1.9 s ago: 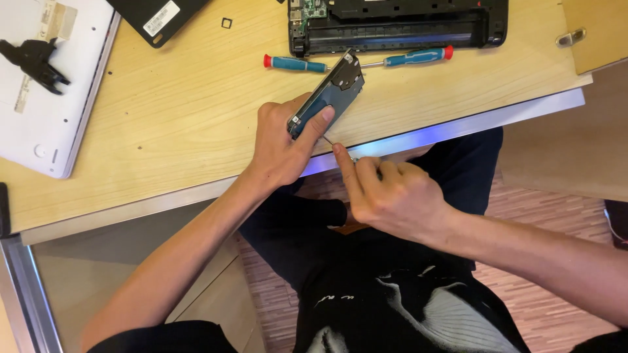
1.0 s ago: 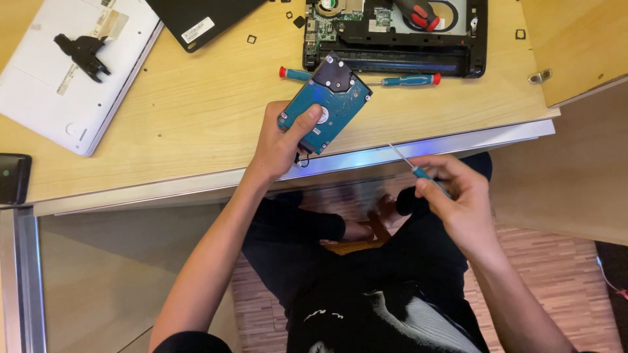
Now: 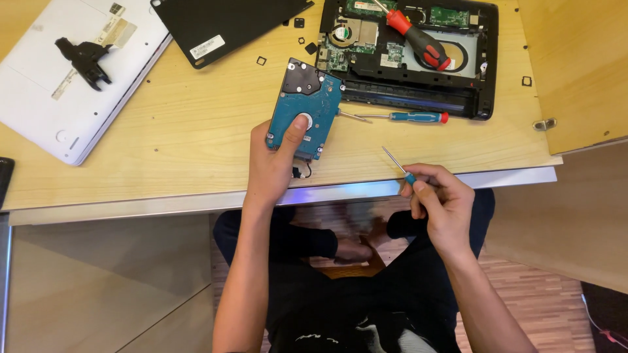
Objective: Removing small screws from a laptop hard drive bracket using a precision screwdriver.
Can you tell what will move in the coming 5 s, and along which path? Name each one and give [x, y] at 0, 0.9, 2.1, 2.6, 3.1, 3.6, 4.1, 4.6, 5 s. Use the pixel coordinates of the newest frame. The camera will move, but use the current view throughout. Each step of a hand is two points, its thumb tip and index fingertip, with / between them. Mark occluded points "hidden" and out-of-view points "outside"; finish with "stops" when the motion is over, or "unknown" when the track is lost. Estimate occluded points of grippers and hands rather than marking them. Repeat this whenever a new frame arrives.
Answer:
blue laptop hard drive: [305, 110] [339, 147] [336, 132] stops
teal precision screwdriver with red cap: [411, 179] [370, 197] [339, 184] [341, 180] stops
left hand: [311, 114]/[310, 148] [341, 147]/[341, 150] [330, 139]/[333, 134] [330, 140]/[332, 133] [330, 139]/[332, 132] [330, 139]/[333, 131] [330, 137]/[331, 133] stops
right hand: [418, 182]/[407, 168] [370, 205]/[356, 179] [342, 189]/[325, 164] [344, 184]/[327, 160] [347, 183]/[330, 159] [348, 184]/[331, 160] [346, 182]/[331, 159] stops

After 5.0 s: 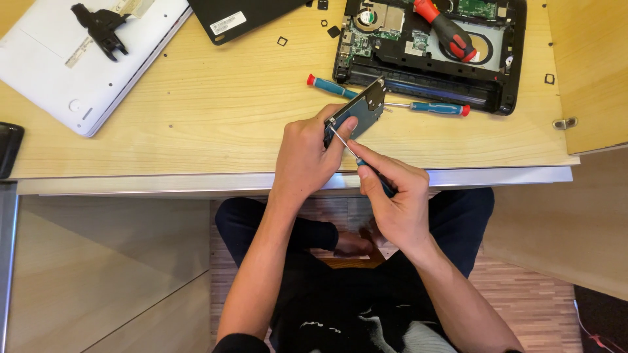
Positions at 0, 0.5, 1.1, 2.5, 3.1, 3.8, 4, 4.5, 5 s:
blue laptop hard drive: [356, 113] [359, 113] [349, 113] [346, 106] [341, 104] [339, 107] [339, 105] stops
teal precision screwdriver with red cap: [363, 164] [368, 167] [357, 153] [358, 135] [352, 136] [349, 134] [346, 134] [356, 131] [359, 128]
left hand: [352, 121]/[352, 120] [353, 123]/[353, 119] [341, 123]/[345, 123] [337, 118]/[337, 114] [334, 112]/[336, 110] [336, 110]/[334, 118] [334, 111]/[334, 119] [335, 109]/[337, 110] [336, 106]/[337, 106]
right hand: [361, 167]/[349, 145] [370, 172]/[348, 145] [365, 160]/[332, 131] [375, 157]/[336, 114] [348, 144]/[323, 123] [372, 137]/[368, 151] [364, 125]/[340, 112] [344, 132]/[337, 110] [349, 133]/[341, 127]

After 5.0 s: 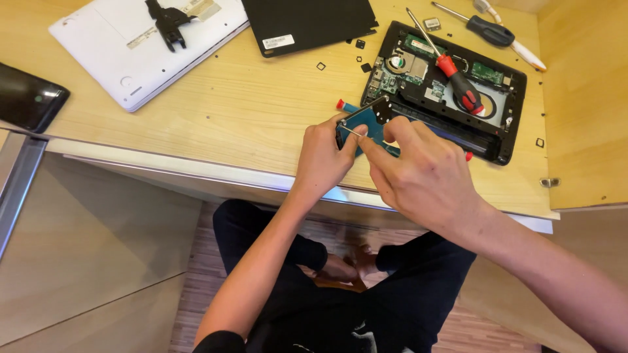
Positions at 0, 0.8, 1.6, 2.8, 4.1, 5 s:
teal precision screwdriver with red cap: [385, 146] [381, 126] [380, 144] stops
left hand: [363, 127]/[362, 127] [362, 119]/[351, 135] [364, 119]/[363, 123] [365, 119]/[365, 121] [366, 120]/[365, 124] [365, 122]/[365, 126]
right hand: [375, 148]/[369, 142] [386, 112]/[386, 129] [398, 145]/[368, 129] [376, 144]/[363, 130] [379, 149]/[367, 131] [379, 149]/[360, 126]

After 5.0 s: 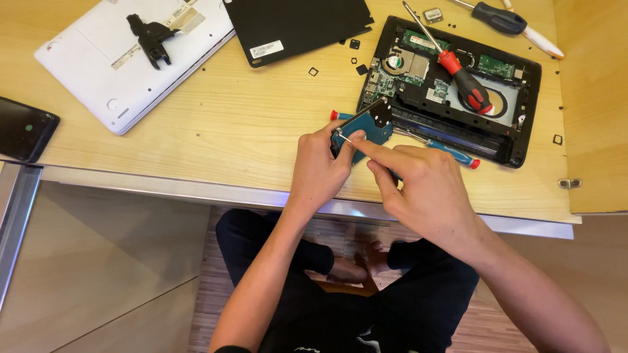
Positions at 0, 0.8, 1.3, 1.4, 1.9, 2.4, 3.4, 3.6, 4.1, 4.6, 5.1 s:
blue laptop hard drive: [363, 127] [364, 126] [359, 129] [357, 128] [358, 133] [367, 144] stops
teal precision screwdriver with red cap: [377, 161] [376, 159] [370, 150] [371, 147] [401, 176] [414, 174] [409, 173] [409, 171] [412, 170] [411, 169] [407, 164]
left hand: [359, 134]/[361, 137] [352, 141]/[362, 133] [356, 136]/[351, 139] [356, 135]/[349, 147] [357, 135]/[358, 140] [366, 156]/[375, 126] [370, 149]/[375, 125] [370, 150]/[375, 126] [371, 148]/[377, 129] [369, 147]/[376, 128] [367, 151]/[375, 128]
right hand: [376, 164]/[353, 140] [370, 160]/[346, 141] [387, 162]/[345, 137] [387, 163]/[346, 132] [398, 180]/[369, 161] [407, 176]/[399, 151] [401, 175]/[391, 147] [404, 175]/[393, 148] [406, 172]/[395, 147] [405, 172]/[394, 146] [405, 164]/[389, 141]

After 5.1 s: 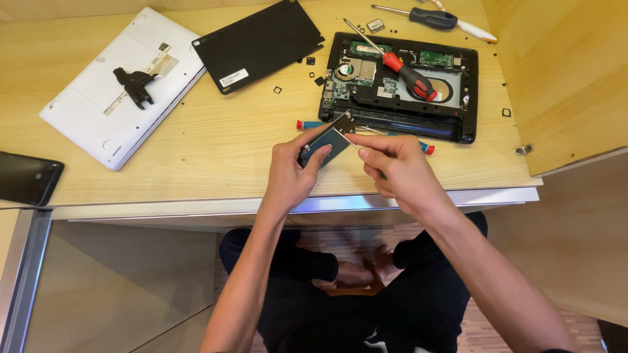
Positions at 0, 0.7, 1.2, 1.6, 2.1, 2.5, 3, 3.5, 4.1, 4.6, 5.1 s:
blue laptop hard drive: [328, 142] [331, 144] [328, 140] [328, 145] [326, 143] [304, 131] [301, 138] [302, 156] [312, 162] [307, 155] [304, 158]
teal precision screwdriver with red cap: [365, 153] [371, 142] [374, 145] [371, 138] [401, 151] [407, 141] [416, 140] [417, 144] [390, 199] [391, 200] [385, 203]
left hand: [329, 148]/[333, 127] [336, 151]/[334, 128] [333, 147]/[332, 122] [331, 150]/[330, 127] [326, 148]/[323, 122] [302, 135]/[291, 117] [305, 145]/[301, 113] [290, 157]/[290, 105] [266, 161]/[308, 106] [258, 148]/[302, 99] [255, 155]/[299, 102]
right hand: [362, 153]/[347, 136] [378, 147]/[351, 136] [366, 141]/[347, 127] [380, 137]/[347, 129] [399, 161]/[387, 138] [407, 151]/[397, 126] [414, 147]/[407, 122] [415, 151]/[409, 126] [387, 206]/[374, 180] [386, 205]/[372, 182] [383, 207]/[369, 184]

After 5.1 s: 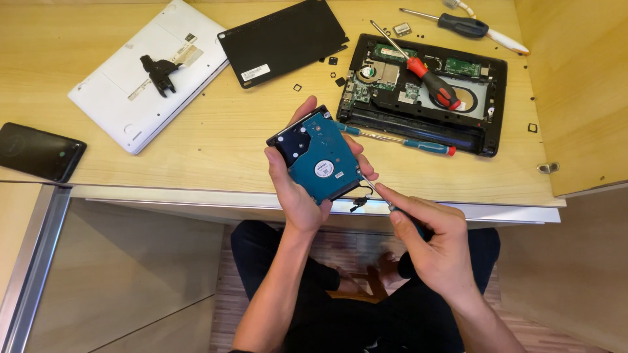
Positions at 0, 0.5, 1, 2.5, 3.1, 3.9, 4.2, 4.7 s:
blue laptop hard drive: [317, 156] [342, 148] [349, 145] [323, 141] [324, 140] [331, 144] [327, 143] [323, 141]
teal precision screwdriver with red cap: [395, 209] [399, 195] [394, 182] [388, 162] [389, 164] [389, 165] [392, 163] [398, 158]
left hand: [268, 149]/[317, 99] [316, 164]/[359, 102] [330, 137]/[358, 105] [295, 129]/[320, 100] [297, 127]/[323, 100] [306, 131]/[331, 104] [304, 130]/[328, 103] [297, 130]/[318, 100]
right hand: [393, 212]/[380, 188] [398, 196]/[380, 170] [409, 203]/[375, 168] [395, 162]/[391, 164] [398, 163]/[390, 161] [399, 174]/[378, 166] [395, 168]/[386, 161] [384, 167]/[378, 161]

